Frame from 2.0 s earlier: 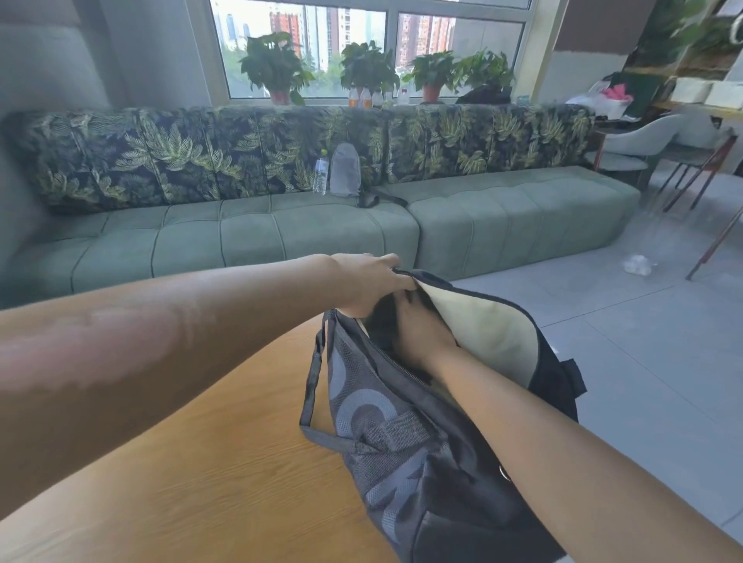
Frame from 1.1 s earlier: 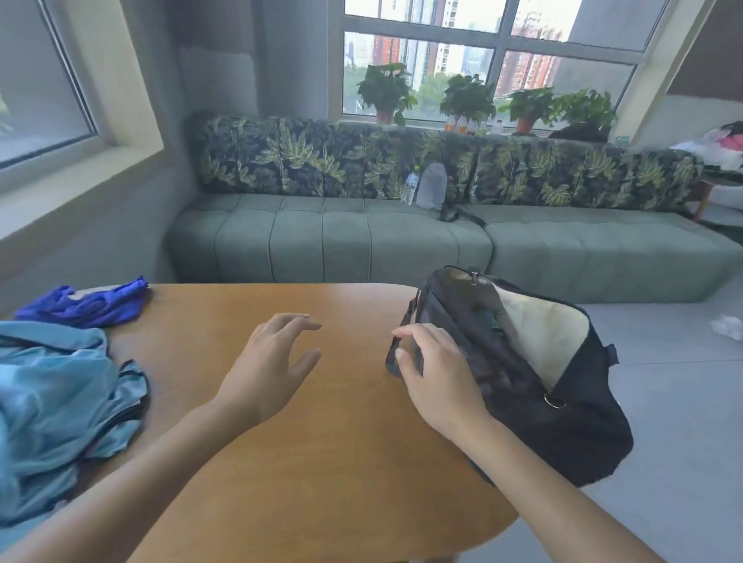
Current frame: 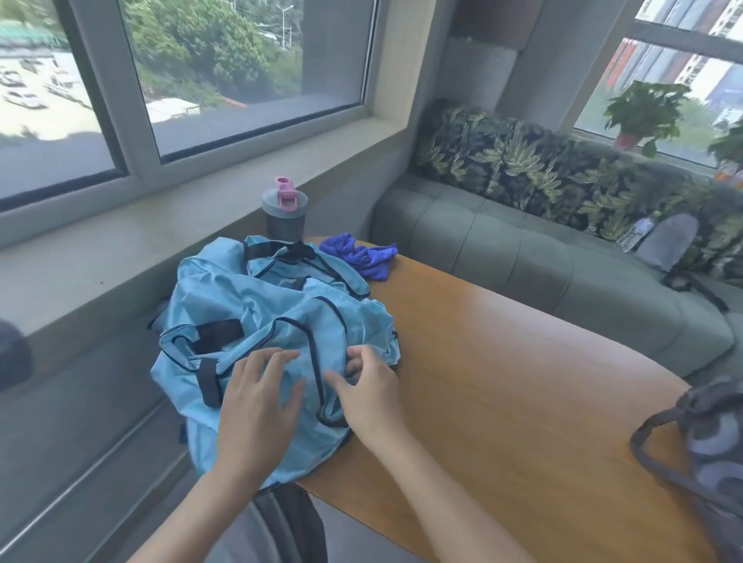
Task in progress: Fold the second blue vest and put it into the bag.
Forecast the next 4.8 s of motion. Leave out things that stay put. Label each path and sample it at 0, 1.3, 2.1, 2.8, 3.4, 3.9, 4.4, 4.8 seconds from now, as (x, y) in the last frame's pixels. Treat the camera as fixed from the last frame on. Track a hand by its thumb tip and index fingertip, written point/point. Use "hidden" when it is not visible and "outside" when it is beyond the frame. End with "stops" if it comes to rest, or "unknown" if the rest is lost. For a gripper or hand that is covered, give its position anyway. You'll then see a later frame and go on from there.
light blue vest with black trim: (296, 342) (457, 258) (548, 426) (548, 432) (585, 449) (606, 477) (607, 456) (568, 419)
left hand: (301, 387)/(294, 358) outside (385, 384)/(398, 361) (467, 401)/(466, 379) (529, 508)/(524, 509) (516, 448)/(533, 419) (541, 365)/(528, 371) (456, 325)/(456, 305)
right hand: (326, 369)/(342, 355) (671, 141)/(657, 141) (537, 446)/(553, 416) (546, 461)/(551, 469) (570, 516)/(596, 511) (586, 544)/(603, 545) (596, 545)/(602, 545) (626, 531)/(662, 508)

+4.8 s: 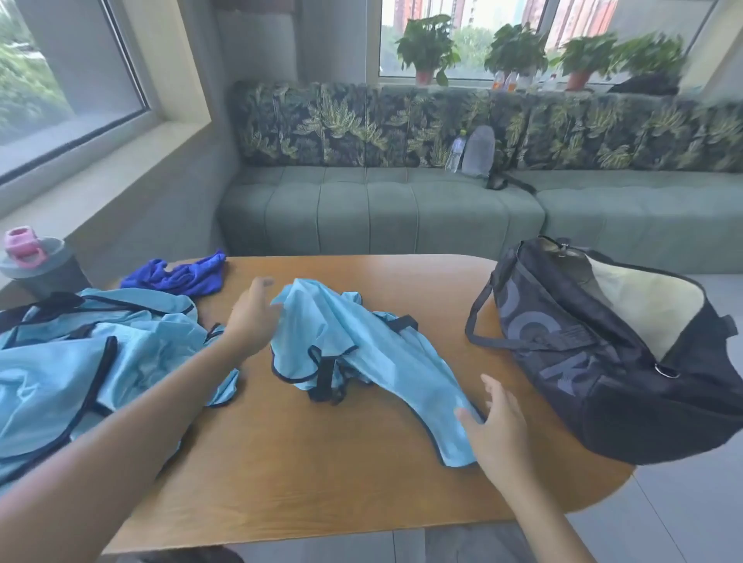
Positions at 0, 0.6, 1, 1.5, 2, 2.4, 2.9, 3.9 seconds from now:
light blue vest with black trim: (371, 348) (364, 345) (356, 313) (377, 326) (377, 332) (381, 349) (386, 357) (336, 377)
left hand: (276, 308)/(273, 287) (305, 349)/(302, 349) (364, 352)/(345, 342) (350, 385)/(342, 359) (370, 425)/(393, 405) (362, 432)/(411, 400) (327, 397)/(354, 399) (216, 335)/(216, 325)
right hand: (460, 409)/(480, 376) (460, 401)/(470, 412) (423, 237)/(405, 213) (457, 181)/(475, 125) (471, 192)/(483, 146) (475, 237)/(472, 209) (476, 270)/(461, 261) (450, 364)/(459, 344)

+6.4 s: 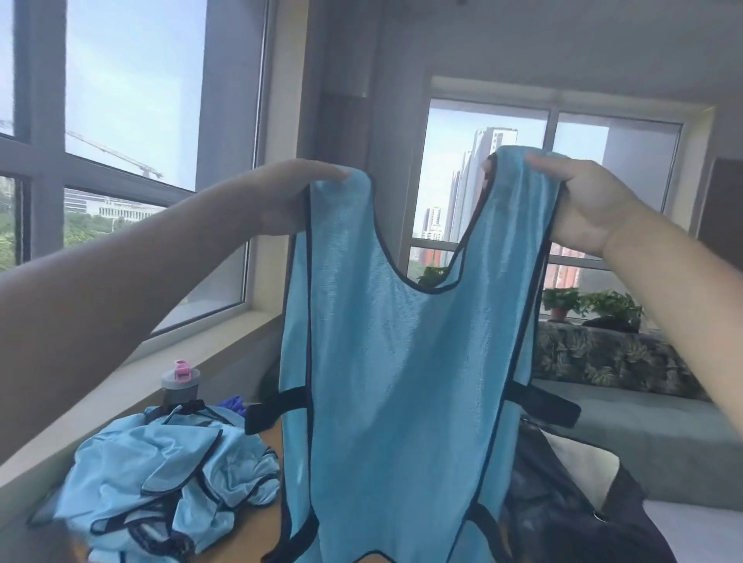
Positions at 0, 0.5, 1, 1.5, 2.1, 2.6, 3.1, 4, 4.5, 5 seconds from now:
light blue vest with black trim: hidden (397, 476) (391, 508) (381, 496) (373, 552) (368, 526) (369, 503) (366, 521) (367, 519) (369, 513)

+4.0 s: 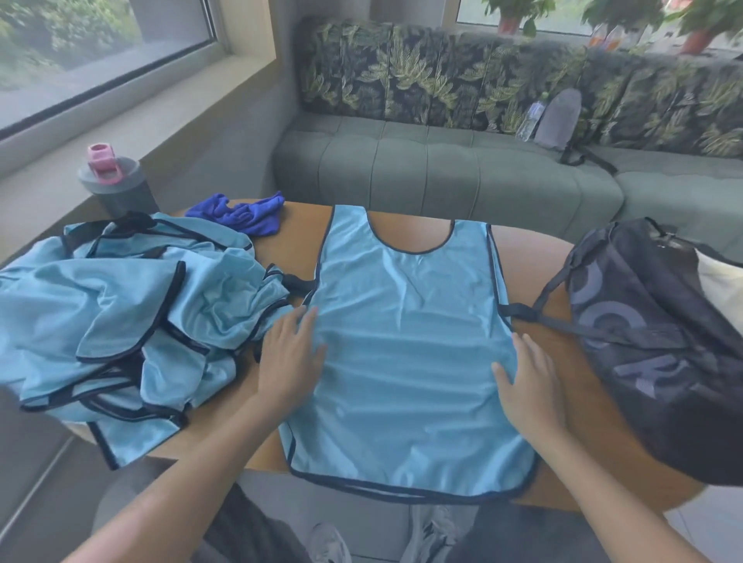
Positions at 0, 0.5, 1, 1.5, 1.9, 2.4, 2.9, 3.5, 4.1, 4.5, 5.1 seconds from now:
light blue vest with black trim: (406, 360) (408, 364) (414, 375) (415, 381) (414, 388) (408, 410) (412, 409) (420, 433) (431, 452) (425, 387) (415, 362)
left hand: (322, 348)/(310, 311) (327, 383)/(309, 383) (331, 421)/(321, 377) (303, 429)/(279, 390) (282, 454)/(264, 444) (239, 491)/(233, 484) (245, 504)/(276, 474) (255, 429)/(259, 436) (263, 362)/(257, 360) (300, 274)/(286, 285) (334, 268)/(322, 275)
right hand: (498, 364)/(519, 336) (487, 409)/(501, 417) (520, 420)/(507, 385) (538, 467)/(523, 428) (557, 493)/(551, 489) (568, 558)/(580, 533) (573, 559)/(550, 522) (626, 483)/(614, 480) (654, 441)/(647, 429) (612, 333)/(605, 335) (518, 298)/(527, 311)

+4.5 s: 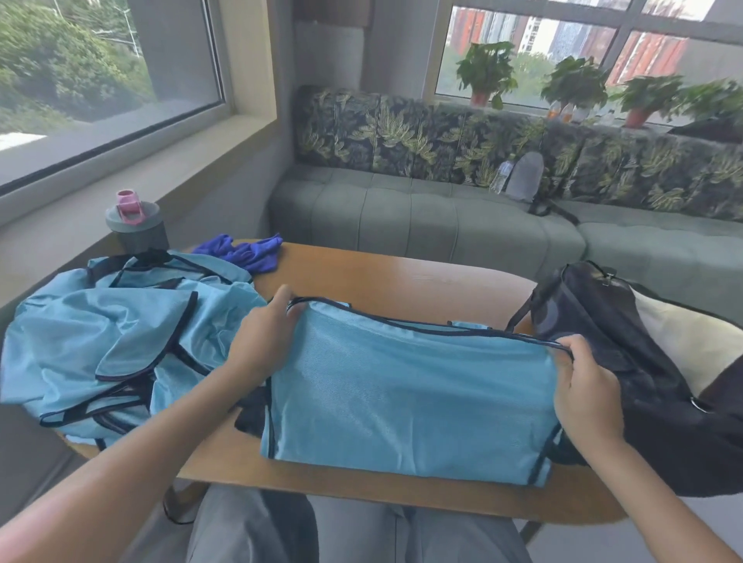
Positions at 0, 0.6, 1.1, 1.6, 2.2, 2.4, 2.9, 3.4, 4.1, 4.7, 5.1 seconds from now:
light blue vest with black trim: (409, 400) (401, 388) (403, 381) (401, 381) (399, 369) (399, 370) (398, 381) (399, 385) (394, 387) (392, 377) (406, 248)
left hand: (302, 302)/(289, 312) (327, 301)/(316, 308) (335, 340)/(331, 333) (308, 436)/(310, 412) (268, 400)/(274, 389) (266, 406)/(279, 391) (266, 428)/(276, 410) (328, 383)/(333, 359) (320, 333)/(316, 310) (312, 298)/(302, 290) (305, 198)/(301, 187)
right hand: (560, 352)/(556, 354) (491, 329)/(499, 340) (482, 357)/(491, 355) (514, 454)/(499, 430) (557, 469)/(540, 431) (551, 460)/(535, 426) (541, 468)/(534, 439) (485, 416)/(479, 389) (468, 339)/(466, 323) (467, 311)/(471, 314) (511, 208)/(511, 207)

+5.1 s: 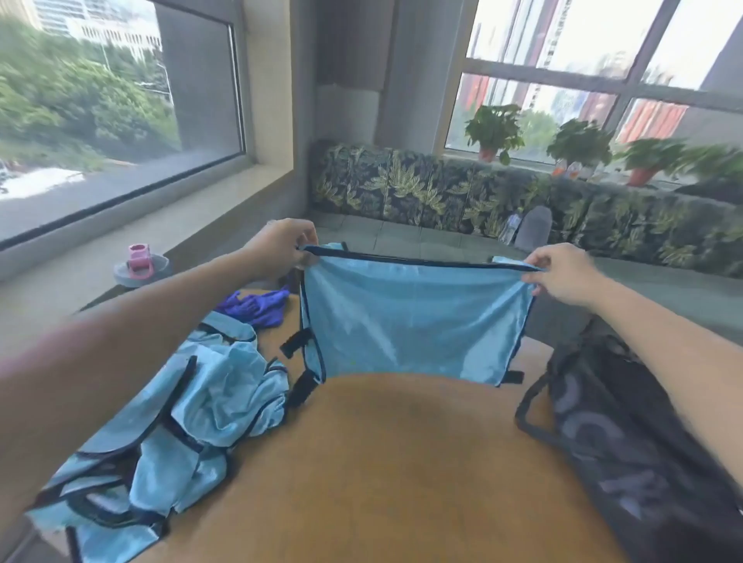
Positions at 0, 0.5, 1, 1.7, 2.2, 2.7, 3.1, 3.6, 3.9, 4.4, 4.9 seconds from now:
light blue vest with black trim: (416, 316) (407, 378) (395, 484) (406, 453) (416, 439) (418, 445) (410, 472) (410, 512) (408, 511) (419, 469) (413, 442)
left hand: (314, 262)/(311, 252) (280, 384)/(283, 375) (248, 529)/(268, 510) (347, 530)/(354, 533) (421, 553)/(437, 543) (322, 516)/(331, 493) outside outside outside (337, 428)/(328, 431) (347, 380)/(334, 377)
right hand: (526, 279)/(526, 278) (538, 415)/(526, 400) outside (489, 422)/(500, 442) (462, 383)/(472, 383) (460, 523)/(456, 493) outside outside outside (514, 473)/(511, 451) (471, 404)/(479, 389)

